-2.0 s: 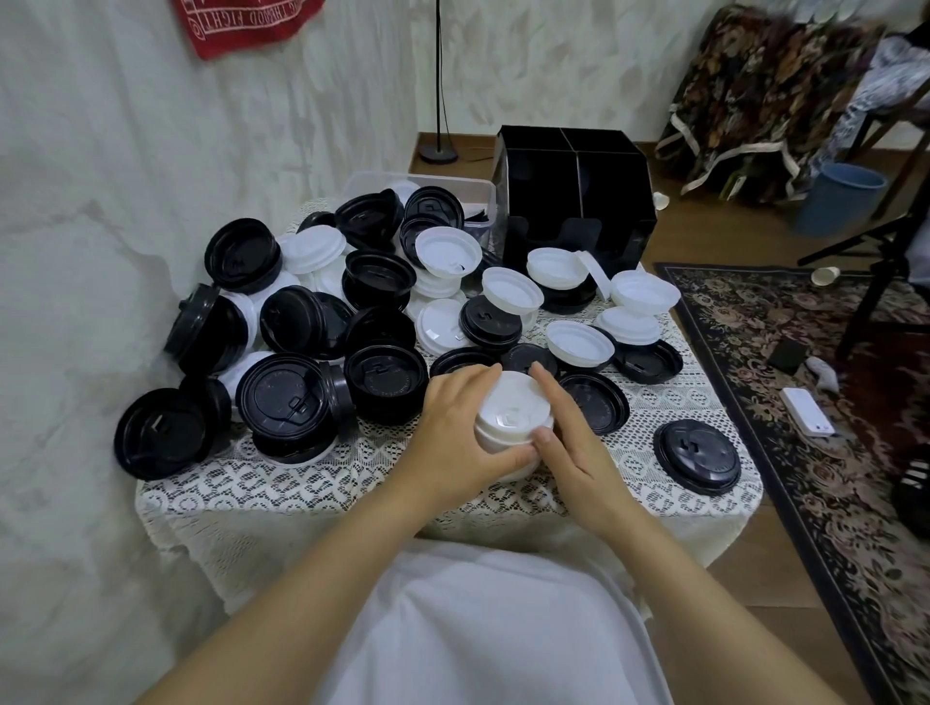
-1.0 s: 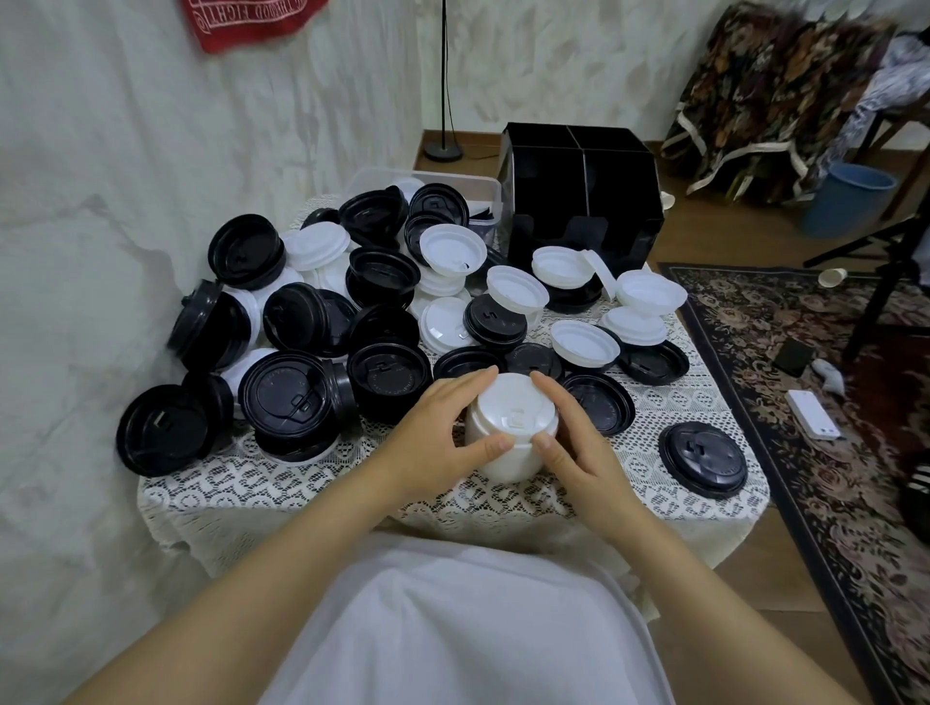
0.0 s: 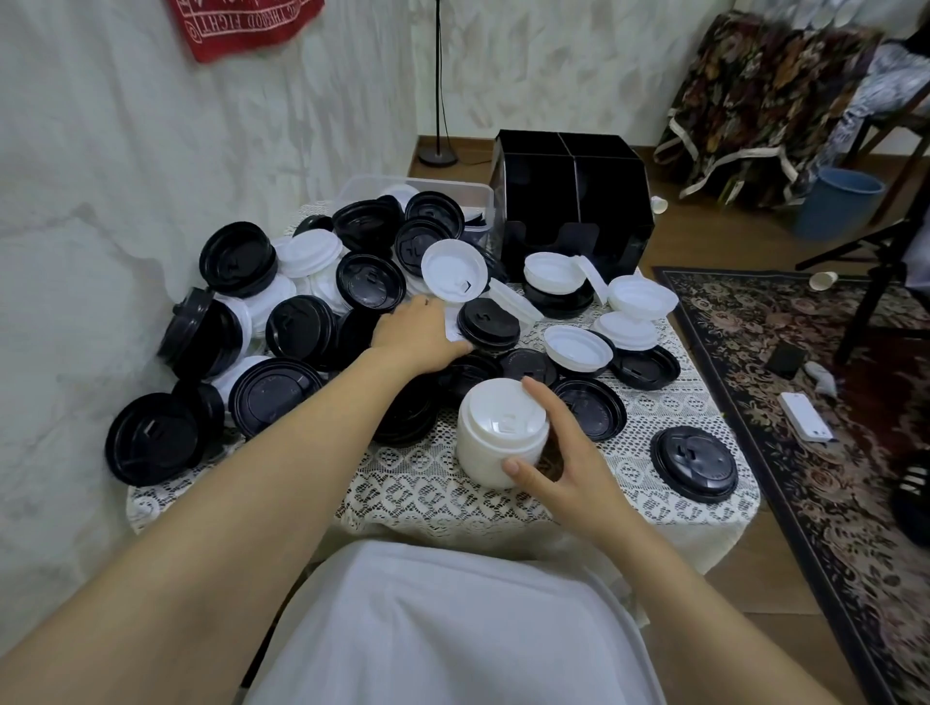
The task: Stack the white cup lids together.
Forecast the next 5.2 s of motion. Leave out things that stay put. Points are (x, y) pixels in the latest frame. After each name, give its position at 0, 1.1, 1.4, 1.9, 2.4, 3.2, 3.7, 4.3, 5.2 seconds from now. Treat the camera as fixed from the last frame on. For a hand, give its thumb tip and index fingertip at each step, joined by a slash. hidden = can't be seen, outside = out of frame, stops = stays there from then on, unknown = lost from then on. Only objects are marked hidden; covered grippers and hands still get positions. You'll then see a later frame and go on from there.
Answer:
white cup lid: (452, 323) (503, 410) stops
white cup lid: (453, 270) (453, 270) (453, 270) (453, 270) (453, 270) (441, 299) (448, 320) (459, 320) (502, 355)
left hand: (474, 342)/(439, 305) (502, 443)/(510, 357) (497, 441)/(508, 369) (500, 441)/(512, 374) (495, 441)/(503, 365) (433, 288)/(432, 248) (412, 325)/(449, 314) (476, 327)/(427, 298) (473, 381)/(541, 315)
right hand: (501, 462)/(522, 381) (497, 456)/(522, 379) (500, 459)/(528, 375) (516, 435)/(527, 372) stops

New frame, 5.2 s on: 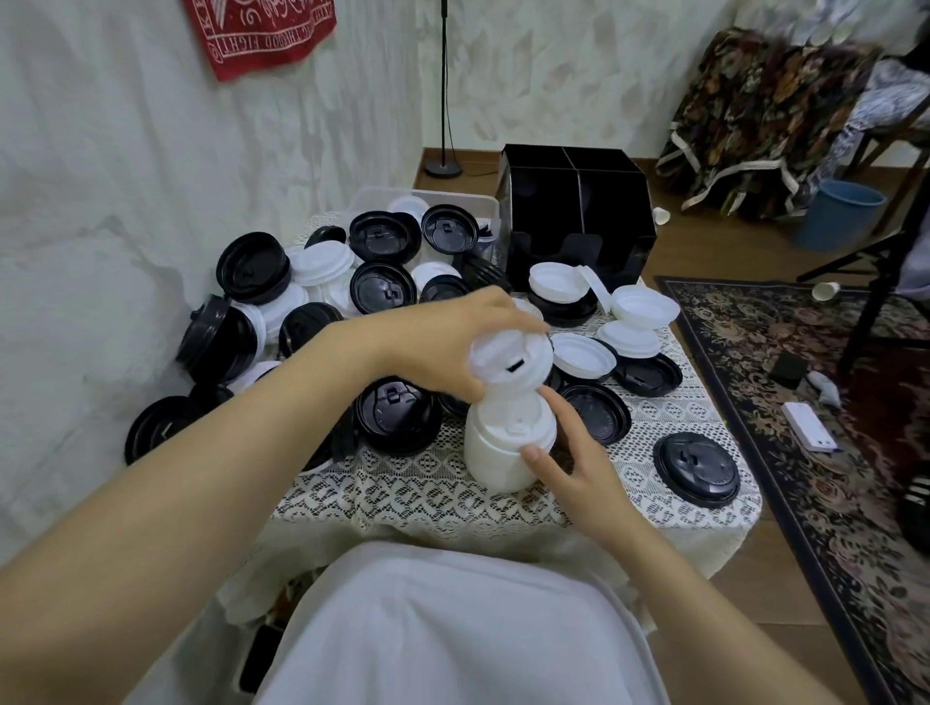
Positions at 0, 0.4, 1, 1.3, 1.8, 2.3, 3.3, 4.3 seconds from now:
white cup lid: (510, 360) (519, 405) (518, 417) (514, 414) (515, 419) (512, 416) (511, 414) hidden
white cup lid: (583, 355) (583, 355) (583, 355) (583, 355) (583, 355) (583, 355) (594, 340) (542, 402)
left hand: (481, 386)/(546, 323) (476, 425)/(548, 373) (469, 412)/(553, 394) (485, 417)/(507, 366) (503, 445)/(501, 375) (530, 451)/(506, 381) stops
right hand: (520, 443)/(531, 384) (519, 445)/(527, 388) (528, 437)/(547, 370) (522, 442)/(533, 385) (520, 448)/(530, 392) (525, 443)/(532, 387) (606, 347)/(597, 354) (561, 429)/(580, 385)

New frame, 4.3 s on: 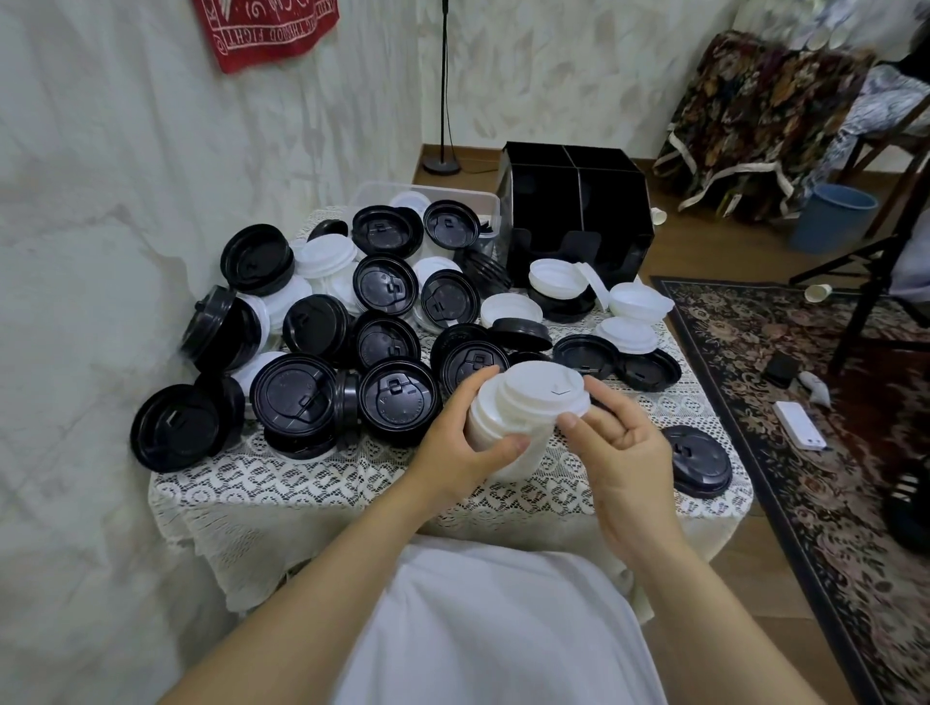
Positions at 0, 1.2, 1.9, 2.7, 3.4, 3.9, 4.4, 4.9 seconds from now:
white cup lid: (543, 392) (512, 404) stops
white cup lid: (628, 334) (628, 334) (628, 334) (628, 334) (625, 332) (610, 341) (611, 346) (624, 343)
left hand: (528, 439)/(505, 371) (537, 449)/(505, 374) (519, 454)/(500, 370) (505, 435)/(501, 385) stops
right hand: (561, 419)/(579, 377) (504, 437)/(506, 395) (502, 436)/(509, 400) (505, 443)/(526, 381) (635, 341)/(642, 305) (594, 361)/(616, 335) (606, 364)/(619, 345) (605, 370)/(619, 336)

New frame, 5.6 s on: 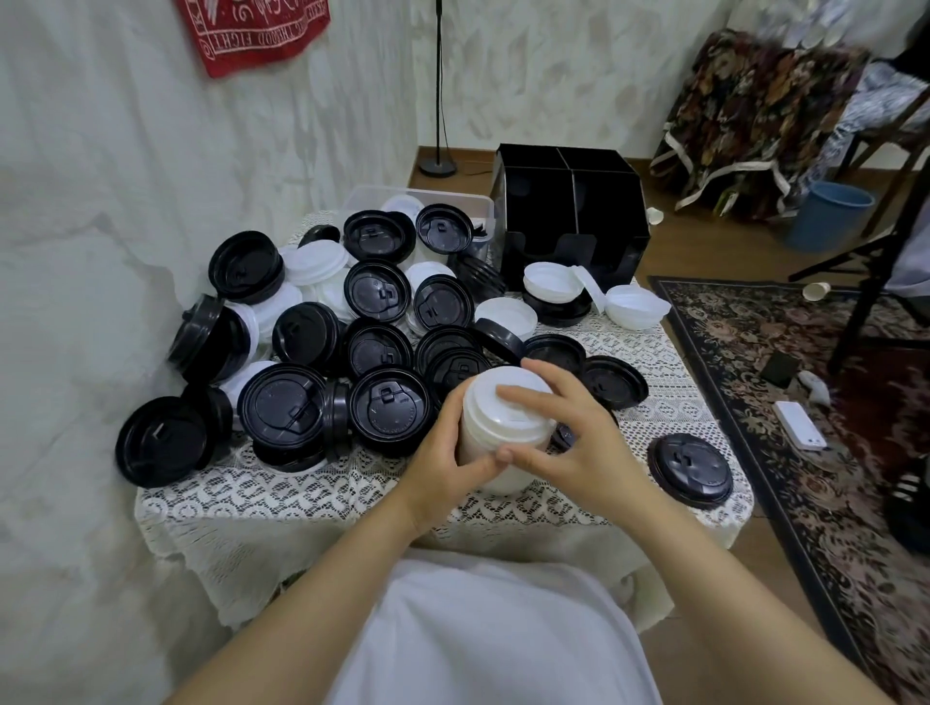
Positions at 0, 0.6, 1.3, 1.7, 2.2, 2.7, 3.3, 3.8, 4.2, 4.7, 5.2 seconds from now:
white cup lid: (504, 317) (504, 317) (504, 317) (504, 317) (502, 313) (575, 314) (586, 392) (582, 399) (571, 399) (574, 400) (574, 393)
right hand: (494, 453)/(492, 395) (493, 454)/(492, 404) (511, 441)/(488, 401) (542, 330)/(537, 318) (523, 320)/(520, 323) (601, 303)/(593, 298) (608, 360)/(596, 360) (562, 397)/(609, 372) (547, 408)/(591, 351) (545, 396)/(603, 356) (547, 408)/(591, 353)

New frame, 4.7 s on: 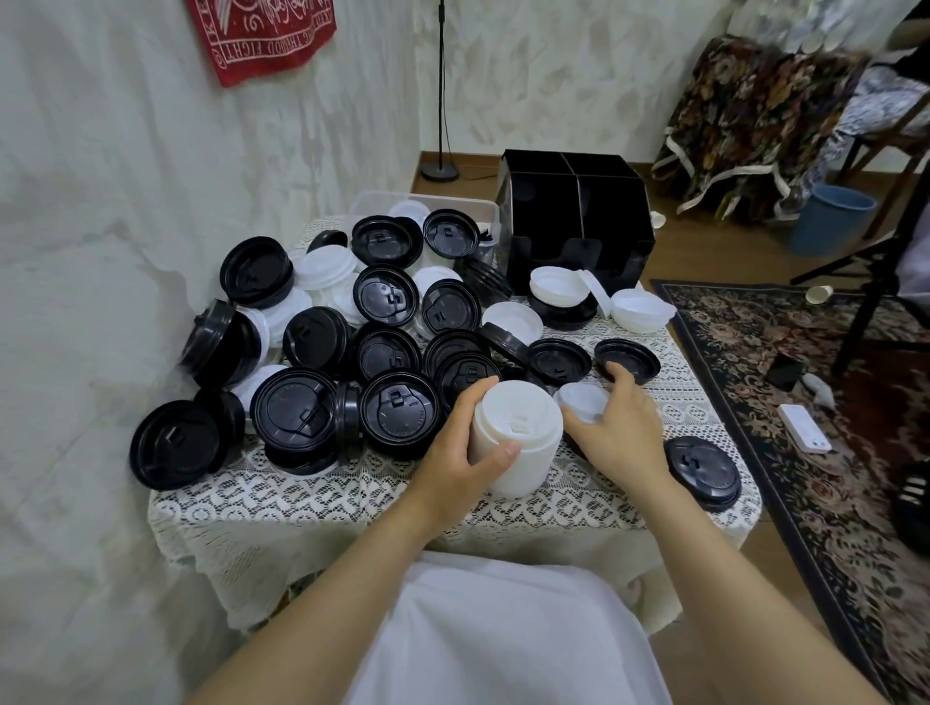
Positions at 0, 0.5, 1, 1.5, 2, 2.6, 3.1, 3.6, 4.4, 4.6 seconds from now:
white cup lid: (583, 403) (584, 395) (537, 386) (517, 406) (518, 413) stops
white cup lid: (513, 321) (513, 321) (513, 321) (513, 321) (513, 321) (513, 321) (509, 318) (526, 310) (578, 376) (576, 373)
left hand: (522, 442)/(504, 382) (520, 443)/(503, 384) (524, 445)/(500, 385) (533, 459)/(502, 384) (520, 445)/(502, 384) stops
right hand: (553, 398)/(610, 359) (555, 411)/(598, 356) (535, 425)/(547, 345) (512, 446)/(520, 370) (508, 453)/(523, 375) (526, 441)/(521, 382) (522, 346)/(517, 345) (543, 312)/(534, 320) (554, 381)/(601, 353) (554, 382)/(596, 343)

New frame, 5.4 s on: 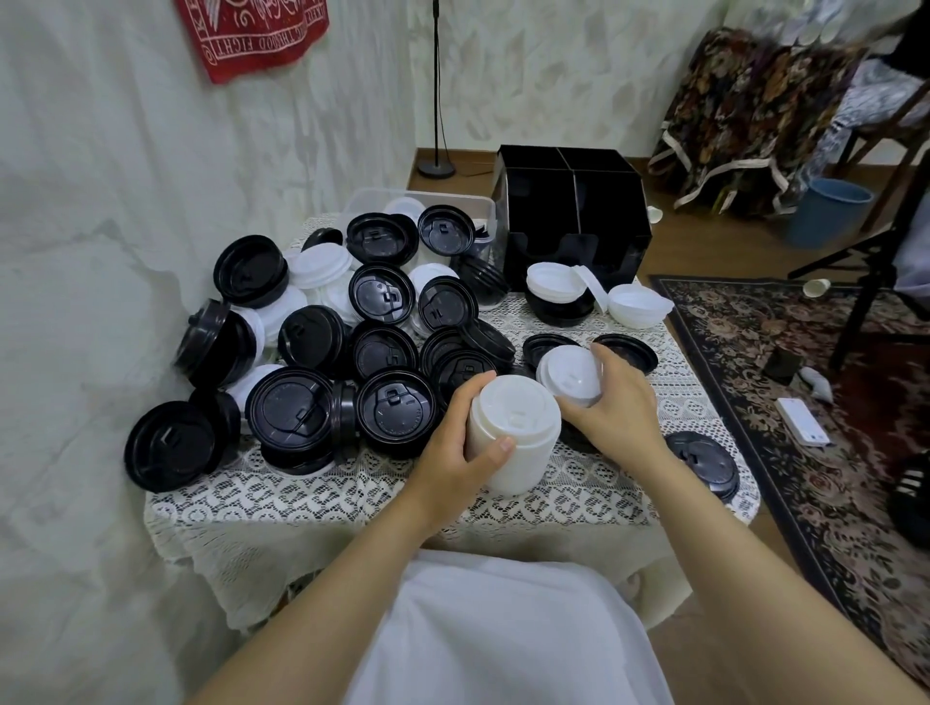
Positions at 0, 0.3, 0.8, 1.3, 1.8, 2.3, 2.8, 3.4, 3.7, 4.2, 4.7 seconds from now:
white cup lid: (570, 374) (575, 358) (525, 392) (515, 407) (517, 407) (516, 409) (515, 409) (516, 408) hidden hidden hidden
white cup lid: hidden hidden (575, 387) (575, 387) (575, 387) (575, 387) (570, 381) (578, 355) (539, 391) (517, 408) (518, 409)
left hand: (515, 438)/(502, 381) (514, 437)/(501, 379) (529, 444)/(500, 374) (519, 454)/(488, 377) (521, 441)/(502, 378) (523, 444)/(500, 378) (523, 444)/(500, 376) (529, 444)/(500, 370) (534, 441)/(504, 367) (537, 449)/(498, 373) (514, 454)/(497, 382)
right hand: (548, 392)/(594, 339) (550, 387)/(589, 321) (514, 434)/(520, 356) (502, 448)/(507, 374) (504, 452)/(506, 378) (568, 380)/(574, 327) (558, 414)/(568, 353) (557, 386)/(573, 325) (522, 428)/(522, 366) (506, 448)/(499, 393) (507, 449)/(497, 398)

